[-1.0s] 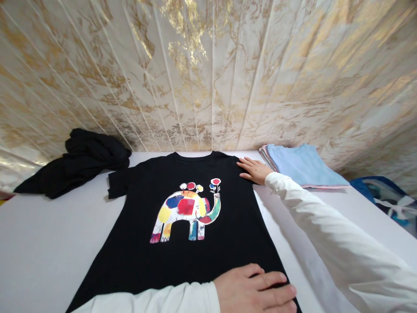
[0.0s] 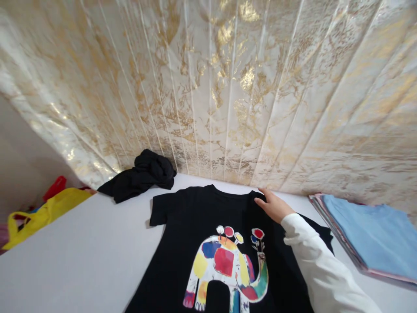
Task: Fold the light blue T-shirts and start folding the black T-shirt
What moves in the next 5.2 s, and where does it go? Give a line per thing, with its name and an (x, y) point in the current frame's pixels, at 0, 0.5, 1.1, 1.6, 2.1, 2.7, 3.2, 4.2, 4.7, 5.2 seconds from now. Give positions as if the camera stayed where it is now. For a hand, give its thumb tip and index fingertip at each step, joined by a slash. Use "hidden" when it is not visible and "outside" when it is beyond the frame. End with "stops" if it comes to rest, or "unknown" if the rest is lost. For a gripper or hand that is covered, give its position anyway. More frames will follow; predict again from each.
black T-shirt with elephant print: (222, 259) (225, 241) (225, 241) (225, 237) (225, 236) (227, 236) (225, 238) (229, 232) (230, 234) (229, 237)
right hand: (258, 199)/(258, 191) (258, 204)/(251, 199) (259, 203)/(259, 194) (256, 186)/(254, 193) (258, 192)/(256, 197) (259, 191)/(258, 191) (261, 189)/(262, 192) (276, 192)/(275, 201) (272, 198)/(278, 205) (276, 195)/(279, 200)

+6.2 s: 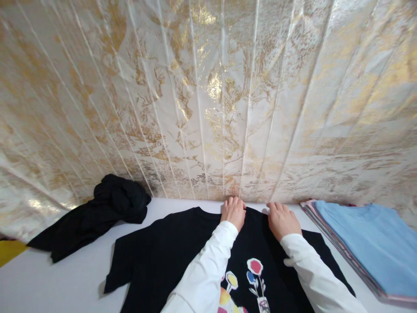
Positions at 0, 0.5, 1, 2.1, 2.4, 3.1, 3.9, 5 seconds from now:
black T-shirt with elephant print: (227, 283) (225, 282) (222, 276) (218, 278) (217, 277) (214, 279) (219, 286) (219, 286)
left hand: (247, 210)/(244, 206) (247, 212)/(246, 208) (218, 289)/(220, 254) (207, 251)/(202, 224) (199, 234)/(195, 214) (169, 208)/(166, 208) (187, 223)/(191, 208) (221, 235)/(204, 214)
right hand: (268, 212)/(265, 209) (251, 228)/(258, 211) (248, 223)/(252, 209) (215, 209)/(216, 209) (215, 206)/(211, 206) (181, 233)/(186, 211) (185, 229)/(189, 210) (244, 228)/(247, 211)

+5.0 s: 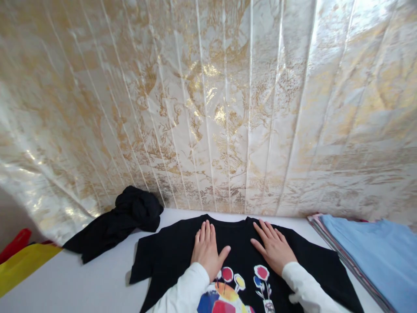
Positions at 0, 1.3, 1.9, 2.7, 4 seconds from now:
black T-shirt with elephant print: (228, 287) (228, 287) (228, 287) (228, 287) (227, 304)
left hand: (229, 246)/(213, 225) (253, 292)/(249, 257) (215, 297)/(209, 260) (207, 255)/(200, 233) (152, 249)/(153, 251)
right hand: (252, 241)/(253, 224) (271, 285)/(273, 254) outside/(259, 277) (249, 292)/(244, 255) (241, 263)/(241, 241)

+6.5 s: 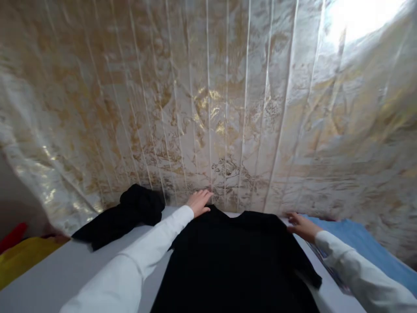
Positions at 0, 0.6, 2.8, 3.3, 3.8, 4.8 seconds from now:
black T-shirt with elephant print: (235, 278) (230, 273) (229, 275) (231, 268) (243, 302) (231, 276)
left hand: (214, 208)/(214, 199) (199, 237)/(193, 224) (290, 232)/(288, 229) (306, 253)/(302, 230) outside/(281, 292) unknown

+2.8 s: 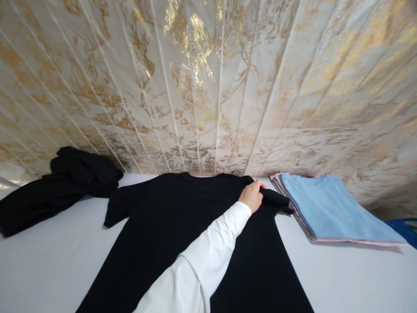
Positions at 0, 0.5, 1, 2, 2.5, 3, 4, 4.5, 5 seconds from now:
black T-shirt with elephant print: (199, 235) (199, 231) (201, 280) (197, 240) (198, 239) (196, 260) (185, 312) (189, 312) (190, 299)
left hand: (266, 191)/(265, 187) (280, 210)/(280, 188) (233, 293)/(249, 263) unknown

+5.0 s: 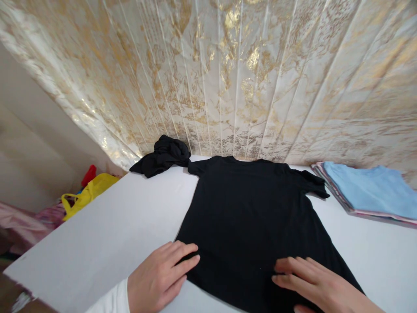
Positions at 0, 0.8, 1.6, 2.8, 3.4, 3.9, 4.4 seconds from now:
left hand: (180, 272)/(201, 262) (172, 264)/(184, 265) (174, 262)/(182, 264) (166, 260)/(175, 266) (166, 259)/(173, 266) (166, 259)/(176, 262) (181, 292)/(192, 277)
right hand: (288, 297)/(261, 278) (215, 244)/(213, 242) (216, 233)/(213, 236) (230, 278)/(227, 284) (230, 281)/(229, 290) (230, 283)/(228, 289) (223, 235)/(208, 229)

